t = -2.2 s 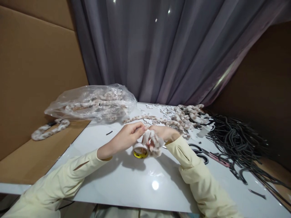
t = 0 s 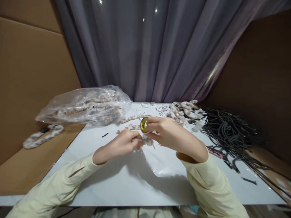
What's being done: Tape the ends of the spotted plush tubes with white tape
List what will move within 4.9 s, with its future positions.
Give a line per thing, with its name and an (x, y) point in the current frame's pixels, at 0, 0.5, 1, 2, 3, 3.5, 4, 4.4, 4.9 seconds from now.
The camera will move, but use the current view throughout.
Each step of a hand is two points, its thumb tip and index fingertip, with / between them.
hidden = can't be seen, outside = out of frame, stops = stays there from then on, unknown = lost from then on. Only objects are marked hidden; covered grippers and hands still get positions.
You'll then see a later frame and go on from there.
spotted plush tube loop: (146, 141) (135, 136) (135, 136) (148, 139) (150, 142) (150, 144) (143, 163) (144, 157) (147, 159)
white tape roll with yellow core: (146, 125) (143, 136) (144, 139) (148, 153) (152, 155) (156, 148) (169, 149) (147, 152) (147, 156)
left hand: (137, 141)/(141, 148) (138, 137)/(138, 142) (138, 133)/(143, 135) (144, 143)/(143, 145) (146, 144)/(150, 142) (146, 143)/(149, 142) (148, 154)/(149, 157) (149, 143)/(150, 144) (151, 139)/(149, 142)
right hand: (148, 131)/(147, 137) (149, 142)/(148, 150) (159, 160)/(154, 165) (149, 140)/(152, 149) (154, 140)/(155, 152) (151, 149)/(159, 150) (159, 153)/(152, 139) (147, 137)/(146, 143) (150, 144)/(150, 142)

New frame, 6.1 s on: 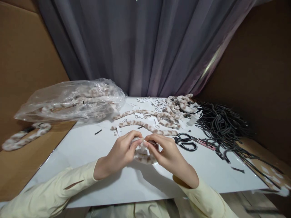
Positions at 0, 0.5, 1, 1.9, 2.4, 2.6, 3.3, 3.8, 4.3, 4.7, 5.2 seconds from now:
spotted plush tube loop: (143, 154) (143, 153) (142, 154) (144, 163) (146, 169) (145, 169) (145, 165) (144, 165) (144, 162) stops
white tape roll with yellow core: (151, 145) (153, 145) (150, 150) (146, 159) (147, 156) (142, 166) hidden hidden (153, 144) (152, 135) (153, 137)
left hand: (140, 138)/(141, 141) (143, 139)/(145, 138) (147, 146)/(142, 154) (147, 143)/(145, 149) (149, 144)/(148, 148) (149, 143)/(148, 148) (151, 146)/(147, 155) (151, 148)/(148, 156) stops
right hand: (146, 142)/(144, 144) (146, 140)/(146, 144) (151, 142)/(149, 145) (151, 139)/(148, 144) (147, 166)/(146, 167) (144, 163)/(144, 164) (149, 144)/(144, 146) (152, 140)/(148, 137) (154, 142)/(149, 138) (156, 140)/(150, 139) (152, 153)/(150, 140)

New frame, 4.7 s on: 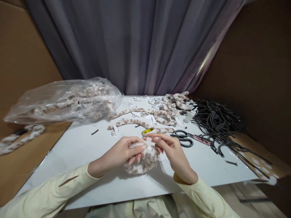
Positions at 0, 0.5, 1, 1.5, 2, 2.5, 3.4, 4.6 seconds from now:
spotted plush tube loop: (141, 161) (141, 159) (144, 153) (143, 151) (142, 153) (140, 152) (136, 157) (142, 151)
white tape roll with yellow core: (148, 133) (149, 134) (151, 134) (154, 132) (154, 132) (156, 132) (159, 132) (147, 142)
left hand: (148, 145)/(145, 154) (148, 146)/(145, 153) (148, 148)/(147, 147) (149, 150)/(146, 147) (148, 147)/(143, 145) (144, 146)/(140, 145) (144, 142)/(140, 148) (148, 146)/(143, 149)
right hand: (153, 138)/(147, 136) (149, 150)/(147, 138) (150, 150)/(149, 136) (152, 150)/(152, 135) (151, 147)/(151, 135) (151, 150)/(148, 140) (153, 152)/(150, 138) (167, 178)/(153, 168)

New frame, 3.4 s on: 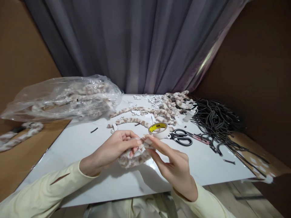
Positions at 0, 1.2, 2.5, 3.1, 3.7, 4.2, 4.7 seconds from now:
spotted plush tube loop: (135, 155) (142, 149) (139, 164) (145, 162) (142, 153) (142, 152) (143, 147)
white tape roll with yellow core: (159, 130) (147, 141) (139, 159) (143, 144) (153, 141) (153, 140) (151, 164)
left hand: (144, 140)/(140, 146) (148, 145)/(143, 148) (148, 146)/(143, 150) (148, 157)/(146, 157) (144, 150)/(144, 152) (143, 149)/(144, 152) (142, 143)/(141, 146)
right hand: (153, 151)/(150, 136) (167, 176)/(152, 166) (147, 153)/(144, 145) (150, 150)/(141, 152) (161, 154)/(150, 154) (160, 150)/(148, 151) (150, 190)/(142, 184)

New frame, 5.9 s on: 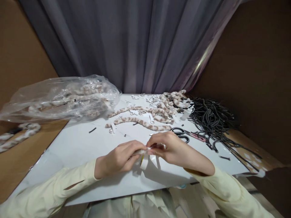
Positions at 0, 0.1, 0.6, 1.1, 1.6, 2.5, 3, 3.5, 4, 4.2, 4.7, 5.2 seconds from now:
spotted plush tube loop: (144, 152) (143, 152) (138, 145) (137, 146) (140, 146) (149, 153) (147, 159) (147, 158) (149, 155) (149, 155) (142, 158) (140, 157)
white tape roll with yellow core: (144, 162) (144, 160) (143, 152) (143, 147) (144, 132) (154, 148) (150, 139) (150, 143) (147, 169) (146, 178) (155, 185) (151, 177)
left hand: (138, 153)/(147, 151) (138, 151)/(146, 150) (144, 141)/(142, 147) (147, 142)/(142, 143) (146, 142)/(139, 139) (149, 155)/(140, 148) (150, 154)/(145, 149) (148, 154)/(144, 162) (147, 151)/(148, 151) (147, 152)/(149, 151) (145, 152)/(148, 152) (146, 147)/(146, 150)
right hand: (149, 150)/(147, 151) (148, 148)/(147, 151) (149, 145)/(145, 145) (148, 144)/(143, 141) (153, 149)/(146, 148) (152, 154)/(148, 151) (160, 141)/(144, 140) (156, 144)/(143, 139) (148, 191)/(139, 189) (156, 181)/(143, 175) (160, 187)/(146, 181) (158, 181)/(142, 175)

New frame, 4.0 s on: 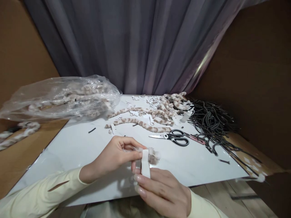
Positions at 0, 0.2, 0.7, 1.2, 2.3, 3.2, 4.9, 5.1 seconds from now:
spotted plush tube loop: (148, 157) (149, 157) (141, 160) (139, 159) (135, 155) (135, 149) (131, 144) (132, 144)
white tape roll with yellow core: (145, 171) (144, 180) (154, 188) (149, 180) (142, 164) (141, 156) (137, 153) (136, 155)
black and white scissors: (171, 137) (171, 137) (171, 137) (171, 137) (171, 137) (172, 138) (174, 148) (171, 148)
left hand: (147, 153)/(147, 153) (146, 154)/(148, 153) (144, 154)/(148, 154) (145, 149)/(145, 152) (144, 143)/(141, 149) (143, 139)/(141, 146) (141, 135)/(138, 142) (141, 137)/(139, 142)
right hand: (147, 194)/(137, 191) (155, 184)/(142, 177) (159, 190)/(145, 183) (157, 184)/(140, 178) (150, 175)/(142, 165) (181, 138)/(174, 136) (182, 155)/(184, 152) (180, 155)/(183, 152)

